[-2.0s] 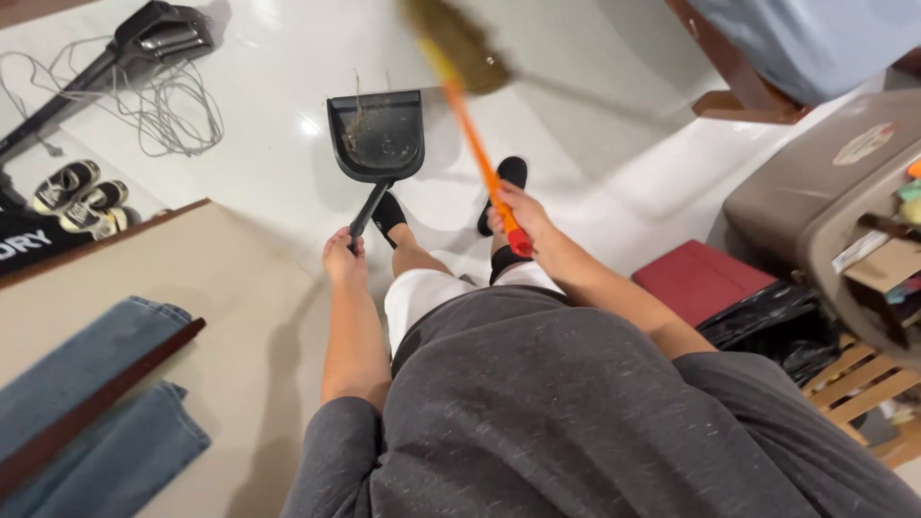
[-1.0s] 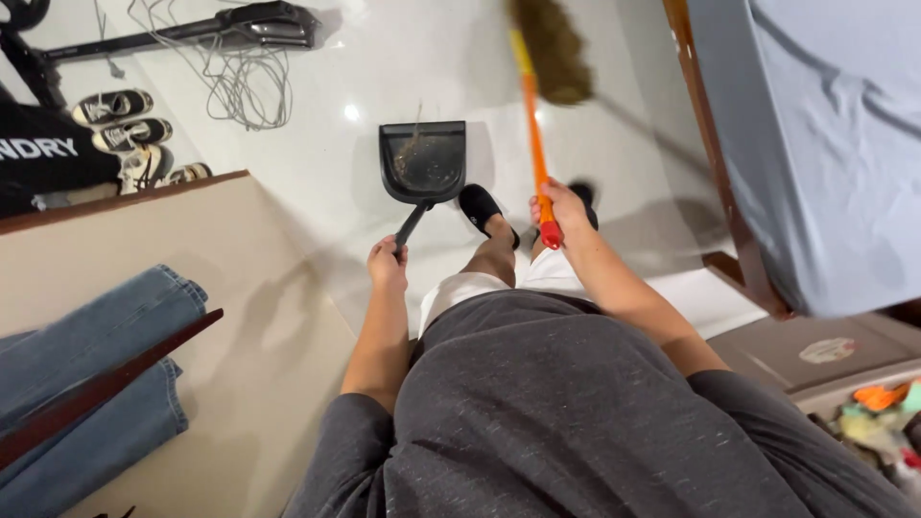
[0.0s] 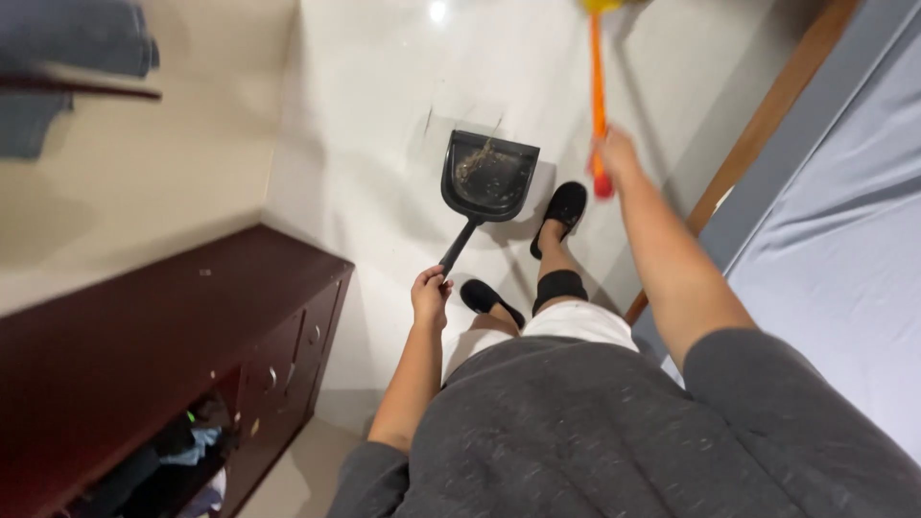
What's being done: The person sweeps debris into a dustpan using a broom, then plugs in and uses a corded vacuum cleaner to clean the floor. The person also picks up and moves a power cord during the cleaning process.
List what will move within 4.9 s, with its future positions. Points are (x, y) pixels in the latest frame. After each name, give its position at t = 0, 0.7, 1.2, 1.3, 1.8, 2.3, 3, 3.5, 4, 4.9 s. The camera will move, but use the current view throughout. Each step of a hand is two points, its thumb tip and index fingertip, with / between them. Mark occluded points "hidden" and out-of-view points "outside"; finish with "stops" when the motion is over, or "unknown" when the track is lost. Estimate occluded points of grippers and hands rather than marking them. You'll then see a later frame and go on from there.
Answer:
straw broom with orange handle: (596, 43) (401, 341) (389, 341) (406, 307) (373, 302) (318, 188) (462, 211) (540, 220) (379, 211) (373, 198)
black long-handled dustpan: (486, 184) (460, 303) (468, 338) (462, 337) (443, 309) (433, 252) (386, 194) (380, 133) (377, 131) (360, 123)
left hand: (439, 276)/(441, 267) (429, 391)/(432, 382) (432, 420)/(436, 412) (426, 420)/(431, 412) (400, 396)/(403, 389) (364, 349)/(369, 342) (340, 218)/(343, 217) (341, 150)/(343, 147) (345, 143)/(346, 137) (324, 123)/(325, 117)
right hand: (595, 137)/(594, 136) (469, 422)/(463, 388) (442, 366)/(442, 363) (459, 342)/(456, 338) (417, 379)/(422, 341) (348, 215)/(349, 221) (481, 308)/(470, 295) (485, 306)/(510, 288) (364, 361)/(380, 340) (344, 360)/(365, 336)

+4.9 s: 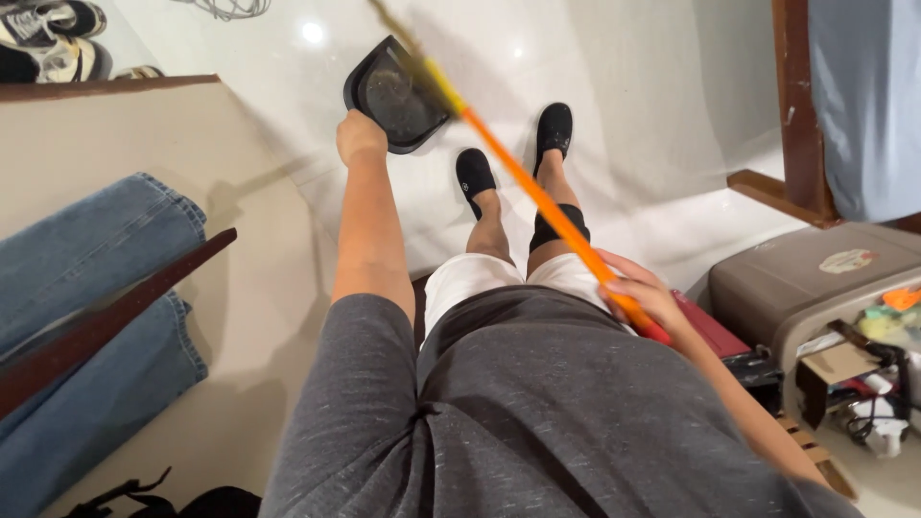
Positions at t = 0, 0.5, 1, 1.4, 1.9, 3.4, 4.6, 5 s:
straw broom with orange handle: (482, 129) (667, 140) (533, 131) (739, 150) outside (450, 103) (367, 105) (382, 82)
black long-handled dustpan: (394, 99) (402, 95) (406, 93) (409, 80) (406, 62) (348, 113) (302, 112) (296, 113)
left hand: (368, 130)/(363, 127) (371, 132)/(365, 127) (373, 126)/(362, 121) (371, 123)/(362, 121) (372, 112)/(364, 111) (315, 152)/(311, 149) (243, 163)/(232, 164) (305, 156)/(297, 139)
right hand: (610, 285)/(597, 254) (644, 248)/(652, 226) (621, 295)/(607, 266) (698, 228)/(692, 220) outside (501, 229)/(499, 211) (490, 260)/(487, 222) (489, 241)/(488, 204)

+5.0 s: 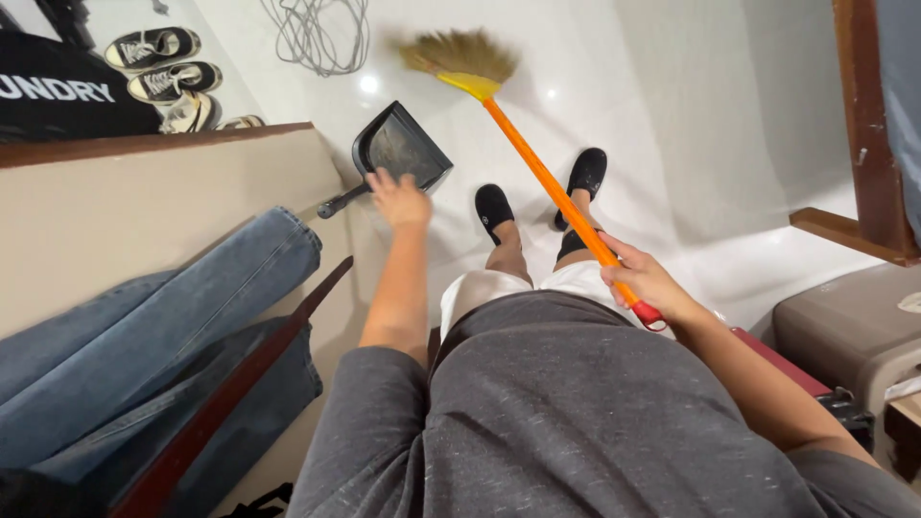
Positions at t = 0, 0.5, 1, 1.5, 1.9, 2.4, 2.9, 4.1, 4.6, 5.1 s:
straw broom with orange handle: (509, 129) (551, 92) (510, 147) (497, 113) (561, 44) (473, 132) (402, 121) (346, 163) (356, 157) (356, 157)
left hand: (412, 193)/(405, 179) (446, 196)/(437, 182) (461, 207)/(455, 196) (457, 203)/(451, 192) (458, 207)/(452, 196) (519, 202)/(513, 161) (356, 127)/(354, 126) (306, 164)/(312, 168) (469, 131)/(474, 137) (526, 57)/(528, 58)
right hand: (607, 269)/(599, 236) (627, 250)/(627, 218) (579, 235)/(567, 223) (603, 251)/(595, 217) (586, 177)/(593, 145) (556, 212)/(537, 201) (525, 173)/(509, 177) (503, 190)/(496, 193) (547, 73)/(545, 76) outside

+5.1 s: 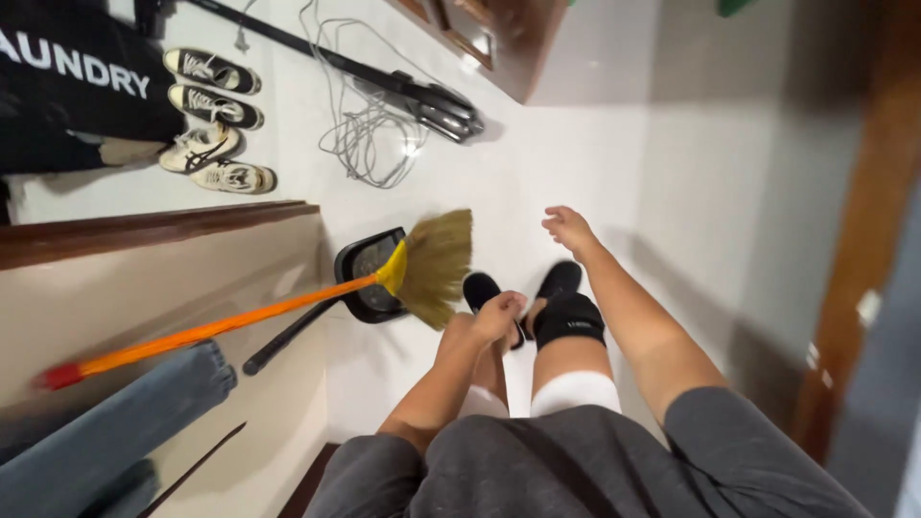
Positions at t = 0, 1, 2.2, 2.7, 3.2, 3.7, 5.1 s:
black stick vacuum cleaner: (381, 81) (401, 123) (547, 381) (577, 503) outside outside (651, 392)
left hand: (522, 301)/(525, 300) (496, 239)/(503, 239) (530, 442)/(529, 421) (616, 515)/(592, 472) outside outside (602, 486)/(603, 468)
right hand: (542, 224)/(545, 212) (475, 163)/(471, 155) (632, 503)/(630, 476) outside outside outside (611, 364)/(621, 347)

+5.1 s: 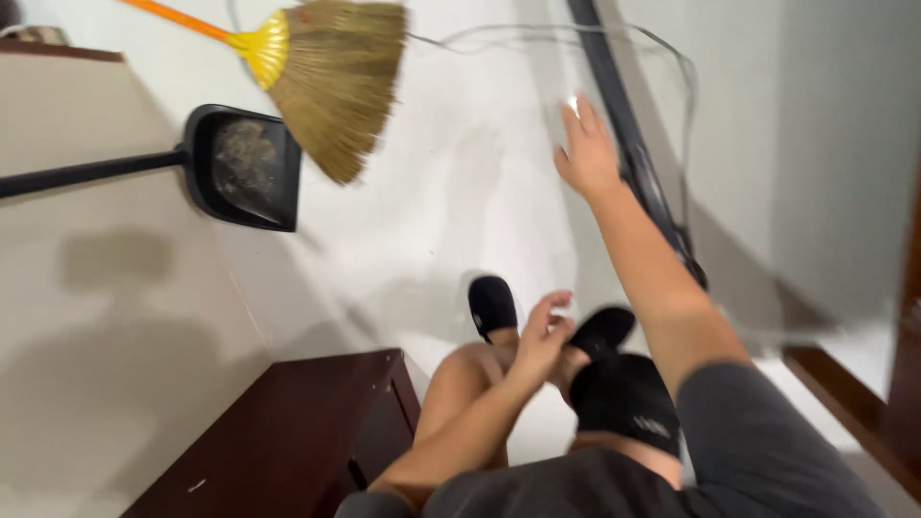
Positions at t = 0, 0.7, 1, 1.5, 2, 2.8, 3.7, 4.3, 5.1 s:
gray power cord: (561, 32) (504, 303) (520, 289) (493, 420) outside outside outside outside outside
left hand: (568, 322)/(568, 297) (513, 308)/(542, 296) (643, 418)/(666, 426) outside (530, 441)/(512, 394) outside (373, 393)/(399, 363) outside outside
right hand: (567, 146)/(572, 105) (584, 389)/(583, 383) (687, 434)/(639, 414) (661, 492)/(638, 435) outside (715, 471)/(690, 363) outside outside outside

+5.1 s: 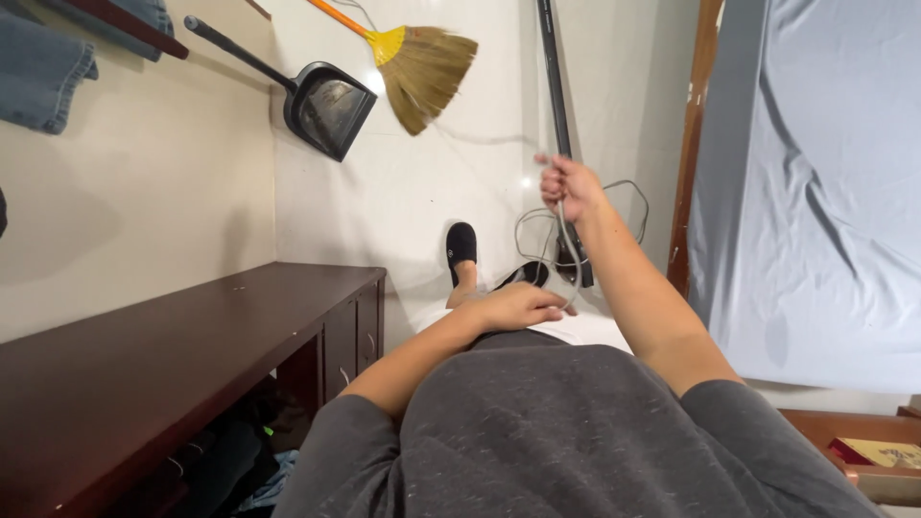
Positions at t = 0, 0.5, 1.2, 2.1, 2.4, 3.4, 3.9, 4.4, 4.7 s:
gray power cord: (561, 230) (512, 264) (534, 230) (560, 238) (571, 269) (595, 322) (621, 311) (619, 236) (598, 242)
left hand: (559, 311)/(571, 303) (426, 137)/(437, 136) (531, 248)/(545, 249) (571, 251)/(578, 256) (545, 337)/(552, 341) (620, 345)/(614, 349) (627, 411)/(625, 408) (591, 236)/(587, 231) (582, 215)/(581, 214)
right hand: (567, 144)/(533, 151) (572, 322)/(554, 320) (561, 181)/(549, 177) (629, 270)/(582, 269) (625, 269)/(609, 266) (567, 433)/(561, 430) (713, 389)/(692, 369) (654, 329)/(655, 315) (636, 319)/(639, 304)

